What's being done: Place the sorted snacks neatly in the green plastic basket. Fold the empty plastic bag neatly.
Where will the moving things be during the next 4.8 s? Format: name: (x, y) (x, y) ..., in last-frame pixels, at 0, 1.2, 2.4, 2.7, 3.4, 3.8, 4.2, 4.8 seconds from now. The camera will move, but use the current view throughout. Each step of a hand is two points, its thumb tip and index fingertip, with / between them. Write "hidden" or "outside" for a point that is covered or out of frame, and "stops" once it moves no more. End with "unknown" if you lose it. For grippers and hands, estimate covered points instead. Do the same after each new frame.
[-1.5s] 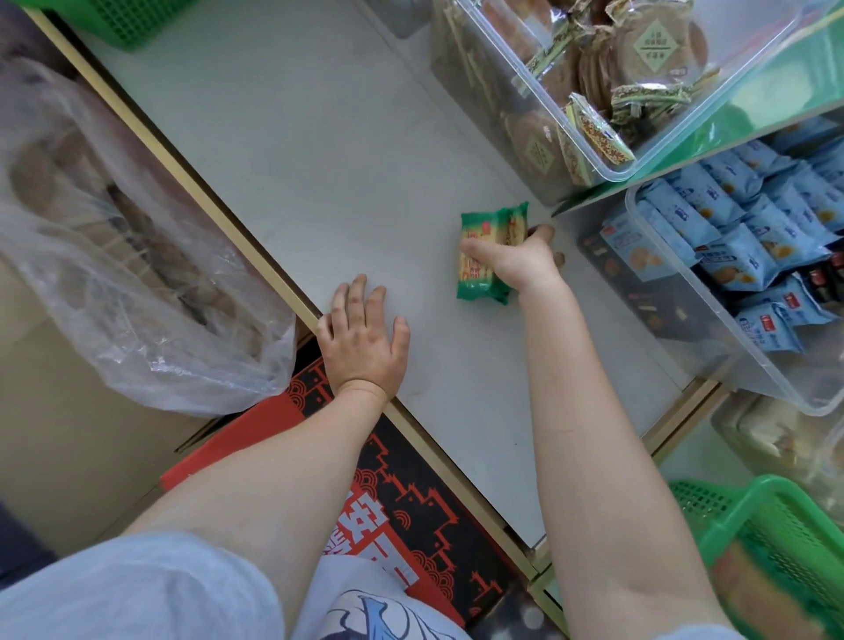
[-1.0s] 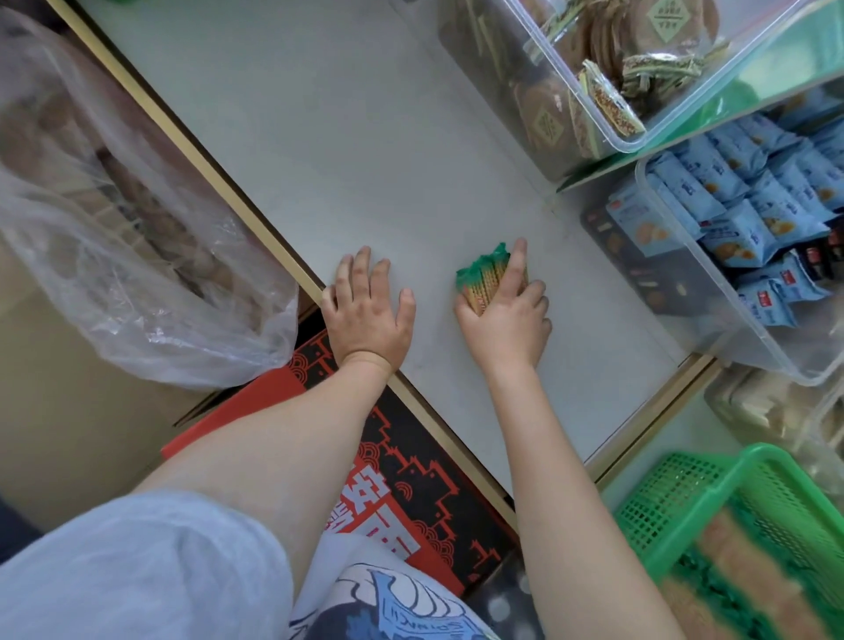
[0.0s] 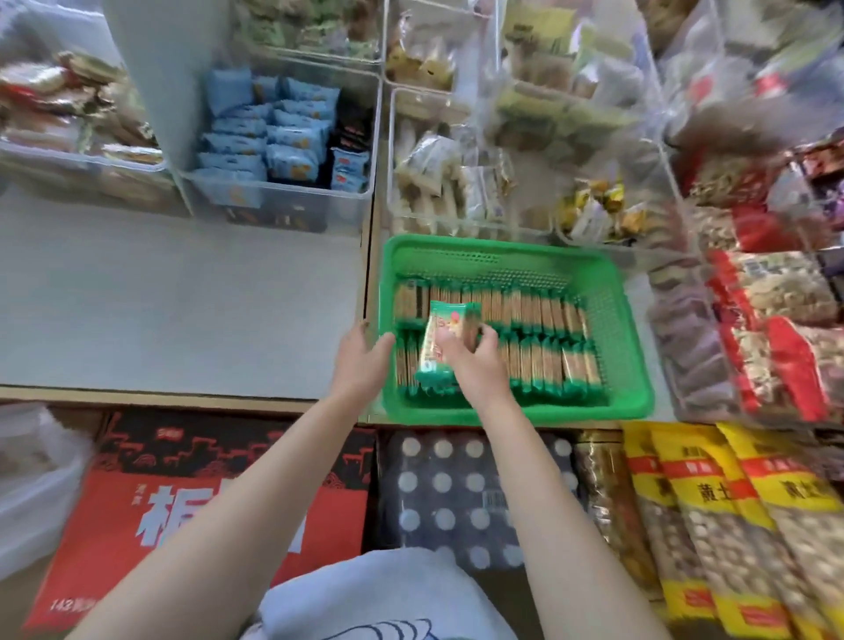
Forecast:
bunch of green-edged cracker packets: (447, 343) (446, 293) stops
clear plastic bag: (33, 482) (33, 482) outside outside outside outside outside outside
left hand: (392, 330)/(381, 324) (371, 362)/(371, 363) outside outside outside outside outside outside
right hand: (437, 330)/(459, 328) (434, 327)/(468, 307) outside outside outside outside outside outside

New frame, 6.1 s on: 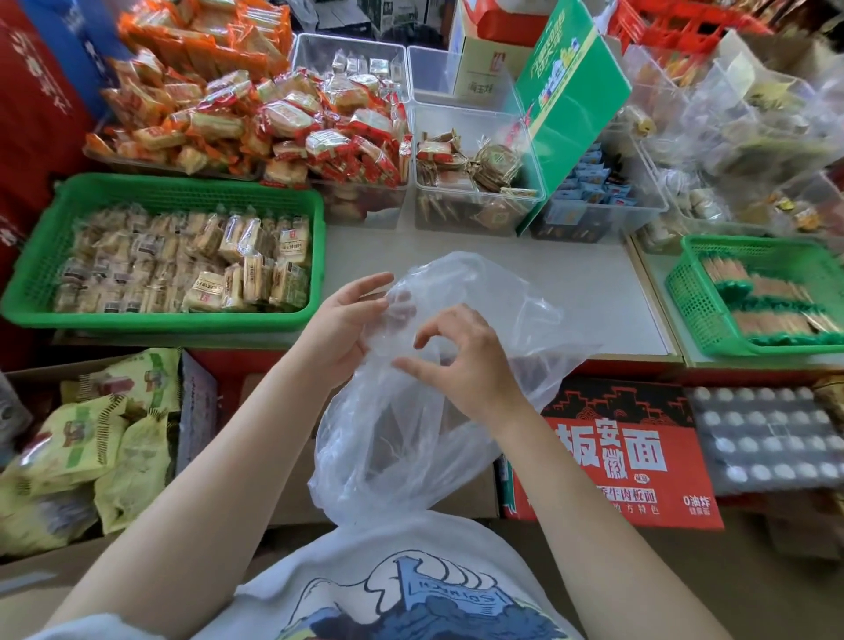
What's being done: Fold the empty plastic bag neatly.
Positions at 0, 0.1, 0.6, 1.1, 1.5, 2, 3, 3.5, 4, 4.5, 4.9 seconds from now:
clear plastic bag: (429, 389) (417, 383) (411, 391) (473, 387) (502, 389) (538, 383) (534, 428) (544, 420) (531, 399) (535, 403) (548, 412)
left hand: (388, 305)/(395, 281) (377, 300)/(379, 277) (403, 321)/(376, 284) (428, 347)/(407, 350) (556, 357)/(536, 324) (563, 328)/(535, 311) (548, 332)/(542, 327) (547, 342)/(553, 335) (486, 334)/(475, 319) (569, 333)/(564, 300) (588, 335)/(580, 342)
right hand: (396, 353)/(417, 343) (368, 399)/(399, 352) (435, 333)/(444, 339) (567, 301)/(575, 302) (560, 305)/(565, 305) (580, 290)/(574, 294) (556, 321)/(552, 318) (572, 319)/(570, 316) (639, 279)/(628, 290) (609, 283)/(593, 289) (601, 286)/(588, 300)

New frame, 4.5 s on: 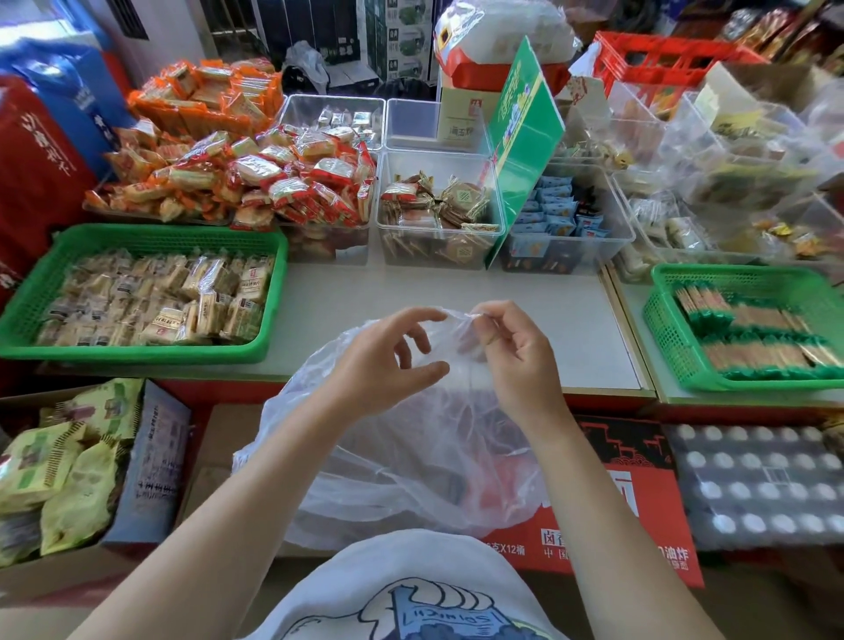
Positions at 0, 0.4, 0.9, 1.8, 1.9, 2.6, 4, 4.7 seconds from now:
clear plastic bag: (402, 435) (414, 445) (426, 443) (431, 450) (433, 445) (417, 438) (413, 426) (421, 411)
left hand: (447, 365)/(445, 333) (462, 367)/(459, 374) (452, 347)/(453, 331) (439, 344)/(436, 350) (429, 354)/(431, 354) (381, 362)/(379, 349) (432, 321)/(437, 327) (391, 365)/(384, 352)
right hand: (478, 316)/(467, 322) (464, 319)/(458, 333) (484, 316)/(474, 327) (501, 322)/(489, 331) (519, 312)/(507, 321) (536, 294)/(526, 300) (483, 282)/(475, 287) (538, 258)/(528, 266)

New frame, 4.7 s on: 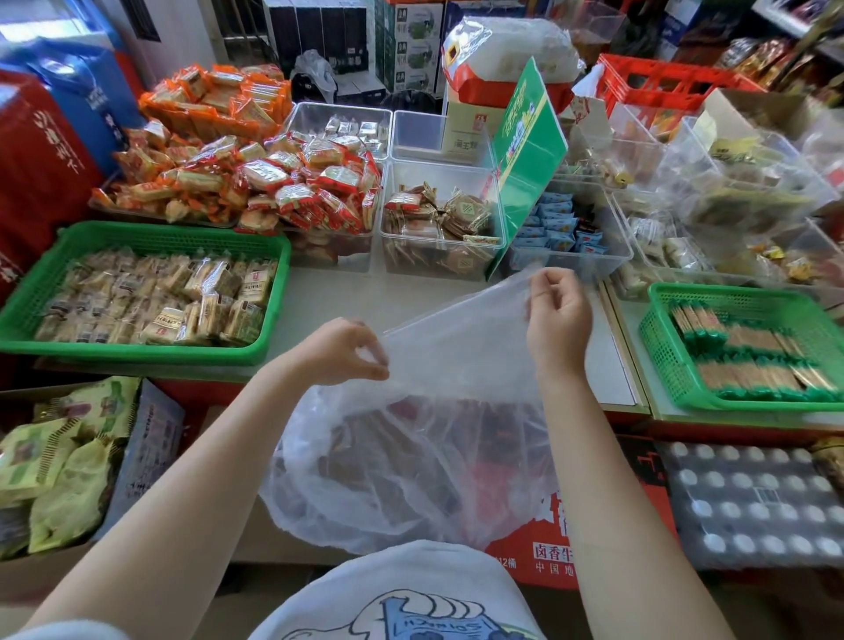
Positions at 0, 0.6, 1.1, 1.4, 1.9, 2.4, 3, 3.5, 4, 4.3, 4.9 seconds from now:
clear plastic bag: (419, 420) (374, 419) (345, 391) (326, 386) (339, 404) (315, 390) (337, 401) (363, 411) (325, 406) (336, 431) (351, 431)
left hand: (391, 373)/(384, 360) (347, 278)/(333, 293) (349, 271)/(341, 276) (309, 273)/(300, 270) (337, 282)/(330, 287) (332, 275)/(326, 284) (381, 310)/(386, 286) (370, 290)/(373, 287) (277, 247)/(287, 268) (336, 285)/(343, 295) (337, 297)/(344, 305)
right hand: (539, 274)/(530, 281) (420, 333)/(423, 335) (378, 291)/(380, 289) (417, 302)/(412, 303) (449, 329)/(450, 318) (412, 341)/(422, 316) (425, 306)/(429, 308) (395, 325)/(409, 307) (413, 412)/(445, 410) (354, 330)/(363, 313) (330, 361)/(341, 361)

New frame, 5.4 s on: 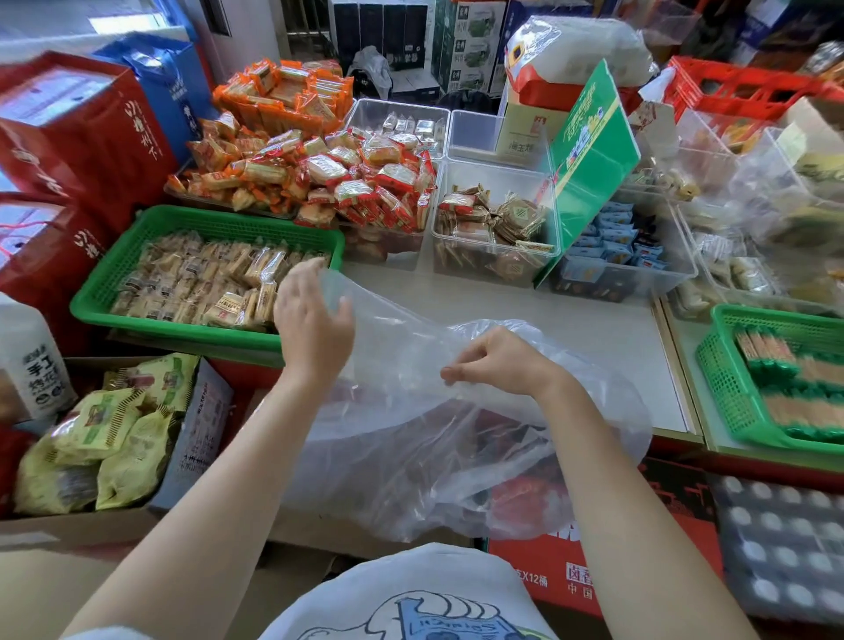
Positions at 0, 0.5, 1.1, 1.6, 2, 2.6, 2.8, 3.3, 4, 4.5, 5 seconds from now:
clear plastic bag: (435, 420) (435, 423) (414, 413) (399, 401) (391, 408) (383, 412) (387, 414) (384, 414) (385, 415) (391, 417) (392, 420)
left hand: (337, 296)/(329, 271) (456, 307)/(418, 348) (403, 279)/(372, 317) (439, 284)/(402, 325) (473, 294)/(438, 330) (496, 320)/(456, 339) (480, 301)/(445, 337) (475, 319)/(444, 355) (459, 313)/(428, 353) (474, 314)/(435, 354) (466, 315)/(427, 356)
right hand: (434, 370)/(444, 379) (429, 378)/(430, 375) (486, 386)/(504, 398) (502, 384)/(501, 389) (500, 351)/(501, 357) (493, 340)/(495, 347) (519, 316)/(519, 324) (499, 340)/(500, 342) (545, 330)/(572, 352) (525, 343)/(548, 325) (560, 333)/(551, 344)

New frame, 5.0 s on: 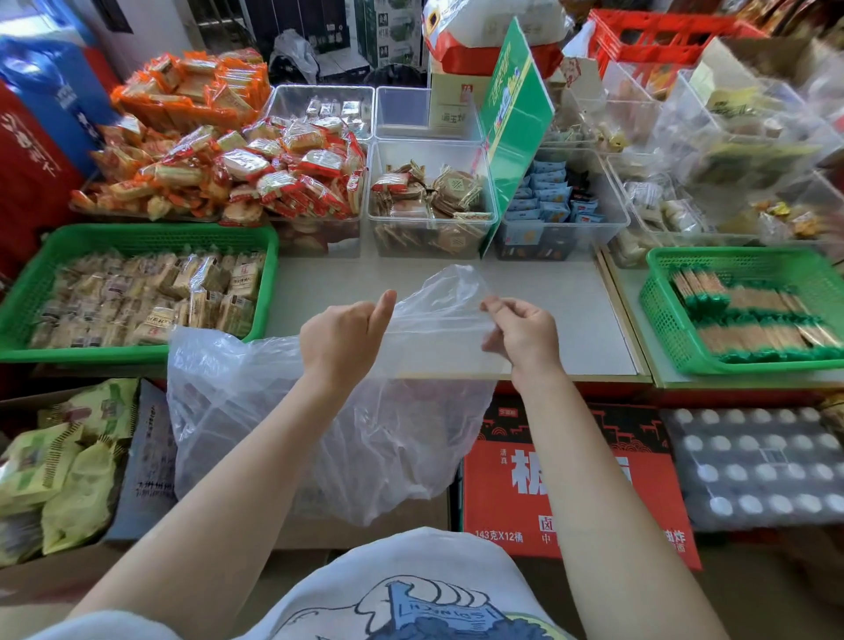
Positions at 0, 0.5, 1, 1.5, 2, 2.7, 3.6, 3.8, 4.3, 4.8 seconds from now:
clear plastic bag: (330, 409) (323, 412) (333, 394) (375, 392) (412, 401) (385, 396) (349, 388) (356, 395) (330, 394) (335, 401)
left hand: (387, 293)/(358, 339) (457, 337)/(418, 294) (419, 263)/(400, 295) (422, 265)/(391, 280) (403, 341)/(361, 333) (385, 274)/(365, 314) (375, 266)/(347, 306) (412, 280)/(382, 315) (367, 268)/(329, 313) (408, 309)/(350, 333)
right hand: (489, 297)/(481, 310) (442, 303)/(439, 310) (424, 324)/(433, 322) (446, 280)/(443, 303) (463, 260)/(515, 228) (401, 343)/(406, 311) (395, 353)/(411, 361) (382, 356)/(398, 355) (439, 339)/(451, 340) (394, 345)/(407, 314)

